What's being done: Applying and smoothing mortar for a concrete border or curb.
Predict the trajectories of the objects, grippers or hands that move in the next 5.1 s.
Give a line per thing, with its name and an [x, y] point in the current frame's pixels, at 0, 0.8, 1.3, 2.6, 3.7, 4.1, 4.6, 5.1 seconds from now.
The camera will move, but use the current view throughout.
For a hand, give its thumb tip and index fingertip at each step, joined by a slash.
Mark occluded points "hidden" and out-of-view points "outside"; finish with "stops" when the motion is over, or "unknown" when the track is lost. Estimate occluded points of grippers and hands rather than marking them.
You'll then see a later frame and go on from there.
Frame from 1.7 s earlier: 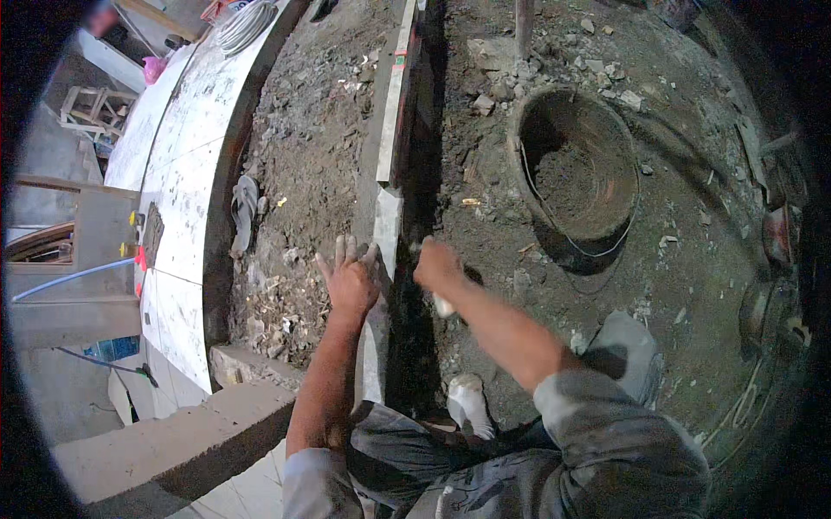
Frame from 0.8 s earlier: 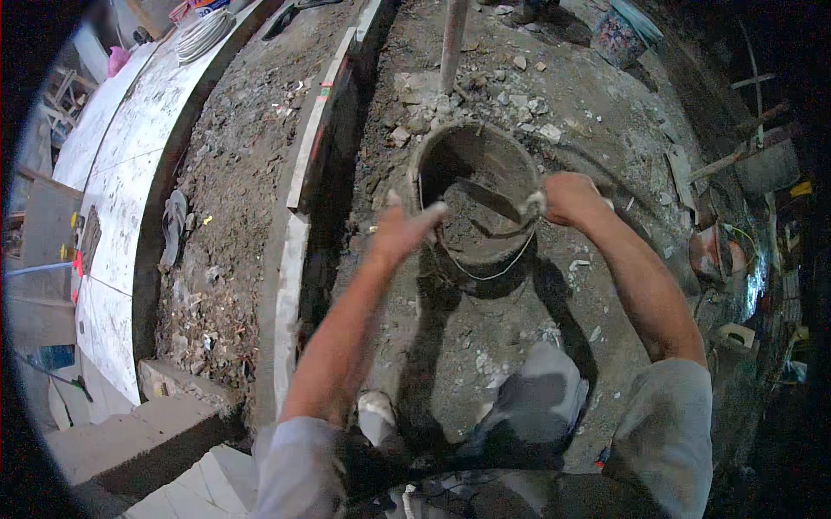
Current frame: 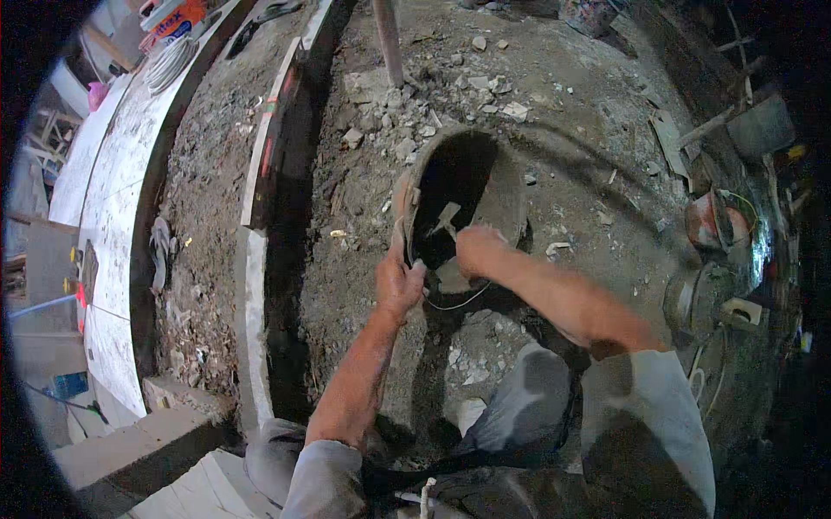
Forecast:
metal trowel with pale handle: [448, 223] [465, 262] [469, 262] [468, 241] [322, 339] [307, 347] [307, 409] [307, 329]
round mortar bucket with wire handle: [461, 208] [472, 216] [468, 216] [475, 211] [452, 190] stops
left hand: [421, 263]/[400, 220] [423, 264]/[410, 220] [423, 263]/[410, 219] [426, 257]/[410, 211] [232, 348]/[221, 337] [251, 356]/[236, 341] [260, 365]/[250, 351] [198, 434]/[185, 417]
right hand: [473, 264]/[474, 251] [482, 296]/[487, 286] [480, 297]/[489, 289] [463, 286]/[467, 279] [345, 372]/[353, 353] [314, 374]/[323, 363] [307, 424]/[314, 408] [315, 352]/[324, 337]

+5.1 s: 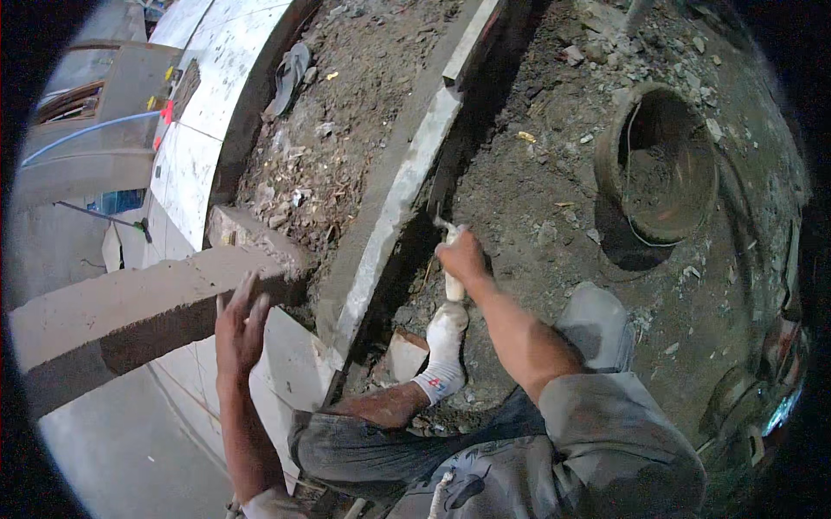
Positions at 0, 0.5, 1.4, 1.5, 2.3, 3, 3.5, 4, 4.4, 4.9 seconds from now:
metal trowel with pale handle: [440, 218] [395, 307] [396, 319] [398, 324] [391, 287] [420, 233] [463, 167] [414, 263] [474, 152] [405, 327]
left hand: [266, 302]/[255, 275] [294, 342]/[282, 311] [292, 366]/[285, 340] [291, 367]/[285, 342] [299, 369]/[293, 343] [304, 355]/[299, 325] [308, 347]/[303, 320] [314, 324]/[308, 293] [306, 336]/[300, 308] [307, 333]/[304, 303]
right hand: [441, 247]/[454, 234] [397, 332]/[410, 318] [409, 335]/[419, 317] [410, 346]/[421, 326] [386, 314]/[384, 319] [411, 262]/[413, 266] [451, 192]/[453, 197] [427, 287]/[438, 274] [472, 178]/[481, 171] [423, 342]/[434, 322]

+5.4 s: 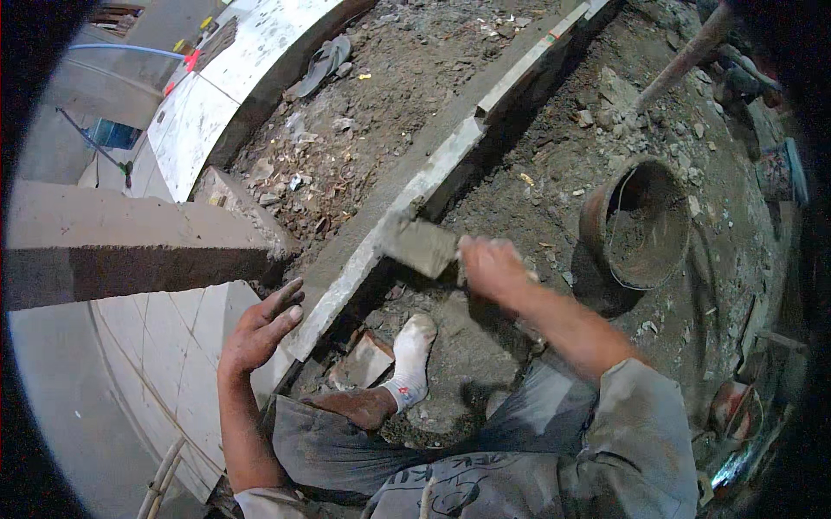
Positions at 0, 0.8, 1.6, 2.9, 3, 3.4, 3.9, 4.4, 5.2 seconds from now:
metal trowel with pale handle: [441, 253] [507, 206] [426, 253] [518, 159] [512, 157] [383, 294] [454, 284] [359, 312] [717, 310]
right hand: [475, 263]/[474, 251] [498, 221]/[499, 219] [433, 266]/[441, 259] [505, 181]/[509, 178] [504, 179]/[508, 179] [386, 321]/[395, 311] [447, 308]/[447, 301] [368, 334]/[364, 333] [727, 351]/[731, 323]

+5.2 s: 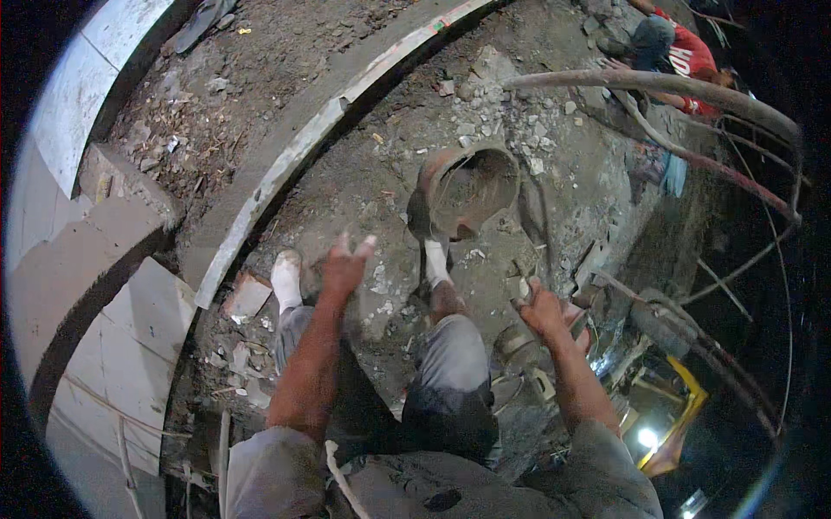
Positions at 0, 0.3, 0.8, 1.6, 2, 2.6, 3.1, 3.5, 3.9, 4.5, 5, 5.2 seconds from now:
metal trowel with pale handle: [519, 275] [507, 225] [540, 194] [330, 281] [338, 312] [323, 336] [316, 297] [355, 309] [319, 308] [377, 313] [322, 296] [350, 272]
round mortar bucket with wire handle: [469, 189] [469, 189] [452, 225] [328, 337] [336, 340] [345, 341] [343, 342] [345, 338] [341, 341] [356, 342] [348, 335] [355, 336]
left hand: [374, 239]/[352, 226] [447, 211]/[419, 207] [427, 245]/[412, 255] [299, 376]/[307, 367] [311, 373]/[309, 362] [321, 370]/[320, 361] [317, 374]/[323, 366] [324, 372]/[328, 367] [315, 377]/[319, 369] [334, 371]/[334, 363] [324, 363]/[321, 358] [332, 363]/[332, 357]
right hand: [522, 304]/[531, 286] [529, 259]/[534, 242] [557, 230]/[554, 206] [364, 273]/[351, 264] [346, 311]/[352, 298] [344, 326]/[341, 323] [338, 294]/[336, 288] [368, 310]/[371, 305] [348, 304]/[345, 295] [390, 315]/[389, 309] [343, 291]/[341, 285] [364, 273]/[364, 267]

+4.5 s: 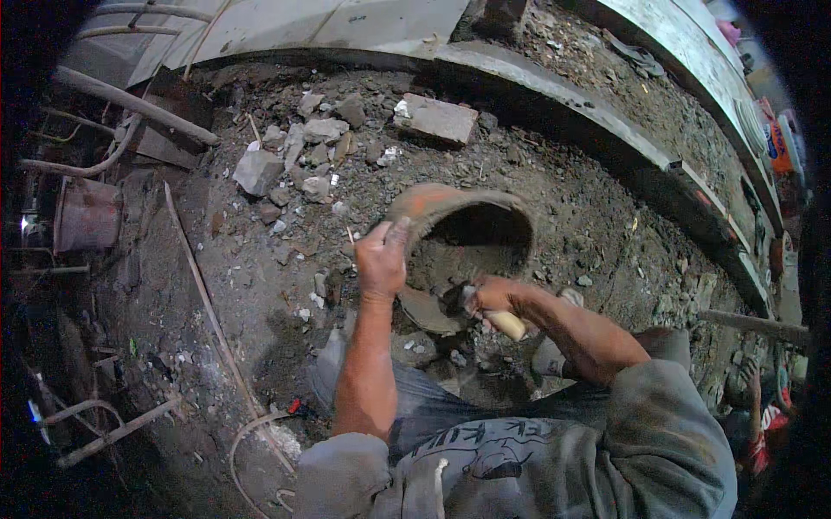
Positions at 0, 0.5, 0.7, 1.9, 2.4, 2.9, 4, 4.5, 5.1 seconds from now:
metal trowel with pale handle: [467, 297] [485, 201] [501, 244] [473, 258] [513, 259] [467, 251] [546, 161] [508, 125] [491, 111]
round mortar bucket with wire handle: [461, 257] [471, 238] [473, 250] [462, 244] [462, 240] [461, 250] [466, 233] [480, 233] [487, 230]
left hand: [405, 220]/[403, 228] [420, 197]/[408, 202] [426, 212]/[417, 220] [404, 188]/[404, 202] [403, 181]/[401, 195] [426, 191]/[425, 201] [380, 183]/[375, 200] [396, 201]/[391, 217] [408, 208]/[400, 225]
right hand: [477, 316]/[478, 314] [502, 228]/[506, 226] [509, 263]/[512, 261] [510, 284]/[509, 271] [550, 278]/[543, 261] [508, 272]/[500, 252] [561, 189]/[568, 177] [526, 152]/[531, 140] [491, 128]/[499, 131]

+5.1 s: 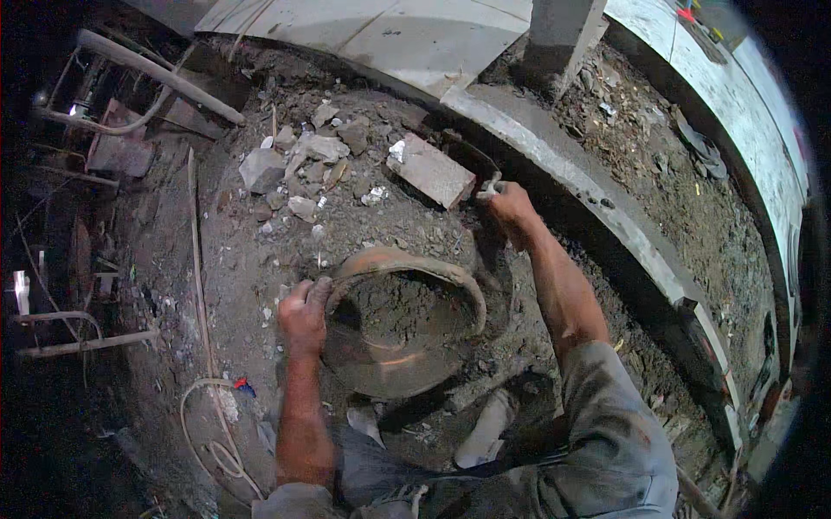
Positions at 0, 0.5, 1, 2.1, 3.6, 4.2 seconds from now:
metal trowel with pale handle: [488, 175] [519, 201] [474, 170] [529, 202] [441, 301] [413, 334]
round mortar bucket with wire handle: [403, 322] [401, 318] [407, 320] [401, 318] [392, 333] [384, 337]
left hand: [324, 282]/[320, 291] [328, 269]/[323, 282] [336, 273]/[330, 280] [329, 253]/[326, 263] [358, 256]/[353, 267] [359, 259]/[369, 260]
right hand: [480, 195]/[492, 199] [509, 218]/[513, 221] [464, 187]/[478, 191] [521, 218]/[532, 222] [480, 336]/[481, 325] [443, 357]/[453, 348]

